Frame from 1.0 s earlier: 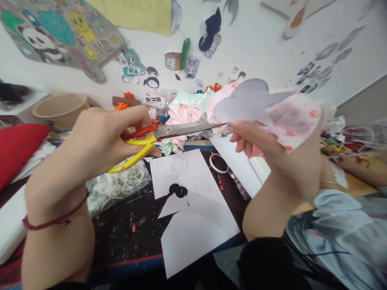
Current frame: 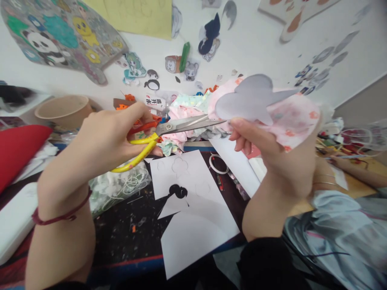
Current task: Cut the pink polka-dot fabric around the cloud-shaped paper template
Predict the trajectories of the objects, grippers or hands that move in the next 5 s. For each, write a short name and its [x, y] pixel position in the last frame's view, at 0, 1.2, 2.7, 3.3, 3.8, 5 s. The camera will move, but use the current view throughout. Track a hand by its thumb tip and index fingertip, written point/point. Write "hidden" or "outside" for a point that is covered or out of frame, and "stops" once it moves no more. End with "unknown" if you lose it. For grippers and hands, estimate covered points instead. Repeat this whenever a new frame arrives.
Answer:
yellow and red handled scissors: [166, 129] [178, 130] [132, 92] [109, 82] [106, 86] [180, 119]
cloud-shaped paper template: [249, 100] [226, 107] [189, 110] [172, 105] [174, 108] [189, 145]
pink polka-dot fabric: [282, 118] [251, 120] [206, 118] [197, 114] [197, 116] [193, 149]
left hand: [159, 140]/[145, 125] [171, 147]/[163, 126] [185, 128]/[147, 116] [177, 119]/[135, 113] [173, 117]/[134, 111] [183, 145]/[161, 127]
right hand: [232, 118]/[241, 137] [215, 127]/[217, 133] [176, 139]/[188, 143] [175, 154]/[183, 151] [182, 159]/[188, 161] [188, 155]/[189, 148]

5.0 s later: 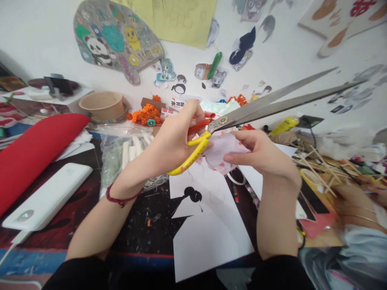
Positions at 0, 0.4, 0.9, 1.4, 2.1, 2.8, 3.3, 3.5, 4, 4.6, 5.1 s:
yellow and red handled scissors: [219, 123] [229, 134] [216, 119] [209, 115] [220, 121] [207, 111] [208, 115] [199, 111] [200, 109] [185, 91] [190, 124]
cloud-shaped paper template: [221, 150] [228, 147] [279, 138] [263, 137] [264, 135] [234, 125] [225, 132] [229, 129] [235, 127] [255, 121] [303, 116]
pink polka-dot fabric: [225, 155] [222, 156] [269, 145] [255, 149] [256, 144] [228, 134] [224, 136] [224, 135] [227, 132] [245, 128] [287, 125]
left hand: [216, 148]/[199, 129] [219, 147]/[206, 130] [238, 142]/[212, 130] [239, 141]/[204, 123] [237, 147]/[212, 131] [235, 139]/[197, 123] [235, 139]/[197, 123] [232, 134]/[194, 120] [233, 132]/[193, 118] [208, 112]/[188, 104] [195, 142]/[182, 119]
right hand: [218, 159]/[218, 152] [208, 152]/[211, 147] [247, 141]/[252, 148] [235, 144]/[242, 155] [233, 137]/[237, 148] [229, 133]/[232, 132] unknown

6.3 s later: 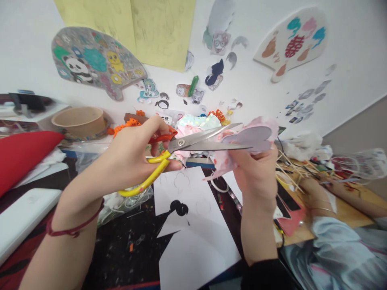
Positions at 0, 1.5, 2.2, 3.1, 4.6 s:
yellow and red handled scissors: [179, 143] [190, 135] [187, 137] [161, 126] [173, 149]
cloud-shaped paper template: [250, 138] [218, 148] [218, 147] [248, 140] [246, 147]
pink polka-dot fabric: [243, 143] [210, 157] [210, 156] [239, 144] [241, 148]
left hand: [179, 161]/[164, 140] [203, 150]/[175, 139] [209, 154]/[178, 141] [172, 141]/[152, 126] [171, 162]/[160, 144]
right hand: [227, 143]/[234, 143] [199, 151]/[201, 147] [196, 152]/[200, 153] [219, 142]/[221, 146] [218, 146]/[222, 140]

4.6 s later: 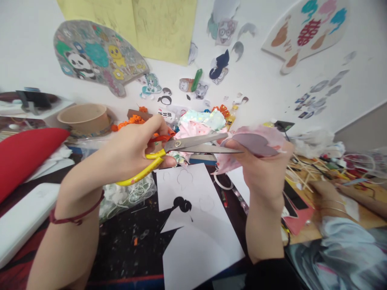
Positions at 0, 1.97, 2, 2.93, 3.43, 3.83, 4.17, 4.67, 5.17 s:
yellow and red handled scissors: [175, 145] [192, 143] [192, 143] [189, 145] [189, 148] [189, 150] stops
cloud-shaped paper template: [254, 143] [248, 141] [248, 141] [248, 144] [249, 148] [248, 149] [248, 149] [247, 149] [244, 151]
pink polka-dot fabric: [249, 144] [242, 142] [242, 142] [243, 145] [244, 149] [242, 152] [241, 153] [240, 153] [238, 156]
left hand: [174, 158]/[162, 140] [192, 155]/[175, 143] [192, 155]/[175, 143] [188, 156]/[170, 142] unknown
right hand: [223, 142]/[228, 135] [221, 140]/[230, 139] [222, 140]/[230, 140] [218, 147]/[226, 137] [220, 153]/[227, 143] [220, 157]/[227, 149] [221, 157]/[227, 149] [221, 157]/[228, 150] [218, 160]/[224, 151]

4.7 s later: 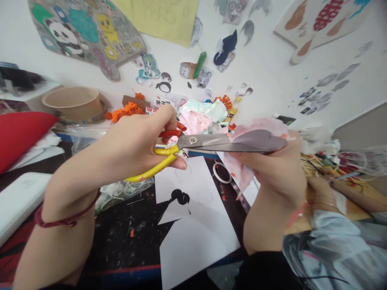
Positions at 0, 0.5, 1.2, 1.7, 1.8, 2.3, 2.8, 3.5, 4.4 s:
yellow and red handled scissors: [190, 141] [190, 142] [190, 141] [170, 114] [170, 104] [193, 111] [170, 100] [175, 98] [160, 91]
cloud-shaped paper template: [258, 141] [255, 143] [254, 142] [254, 136] [250, 136] [227, 138] [226, 138] [215, 131] [201, 122]
pink polka-dot fabric: [250, 146] [248, 148] [246, 148] [247, 148] [244, 148] [220, 148] [220, 146] [216, 139] [203, 132]
left hand: [178, 151]/[168, 134] [184, 164]/[167, 135] [177, 156]/[169, 134] [173, 135]/[159, 116] [184, 128]/[179, 117] [215, 144]/[191, 123] [206, 126]/[177, 110] [206, 128]/[173, 113] [194, 119]/[167, 120]
right hand: [227, 150]/[236, 141] [223, 153]/[232, 142] [223, 154]/[231, 140] [225, 147]/[232, 146] [224, 147]/[229, 146] [207, 151]/[213, 148] [206, 148]/[214, 150] [230, 124]/[219, 120] [207, 140]/[199, 136]

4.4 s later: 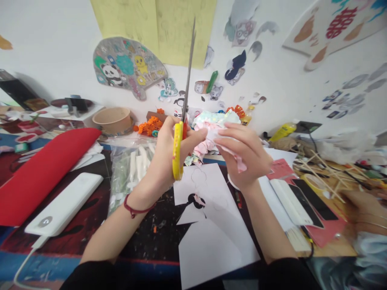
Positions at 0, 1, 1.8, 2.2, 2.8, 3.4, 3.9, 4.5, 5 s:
yellow and red handled scissors: [184, 111] [203, 125] [193, 116] [196, 126] [170, 107] [205, 127] [202, 122] stops
cloud-shaped paper template: [215, 132] [235, 141] [223, 140] [215, 144] [205, 148] [224, 139] [225, 137] [250, 131] [234, 136]
pink polka-dot fabric: [218, 140] [223, 147] [220, 142] [219, 161] [205, 146] [216, 147] [218, 144] [241, 136] [227, 141]
left hand: [210, 130]/[188, 132] [219, 145]/[195, 131] [206, 136]/[184, 124] [205, 149]/[190, 132] [193, 124]/[178, 115] [213, 144]/[192, 128] [212, 137]/[191, 126] [218, 136]/[199, 127] [226, 144]/[195, 131]
right hand: [221, 147]/[214, 144] [223, 145]/[224, 144] [228, 132]/[221, 129] [203, 134]/[194, 150] [208, 146]/[212, 142] [210, 141]/[214, 145] [214, 137]/[220, 146] [237, 130]/[236, 140] [218, 142]/[225, 151]

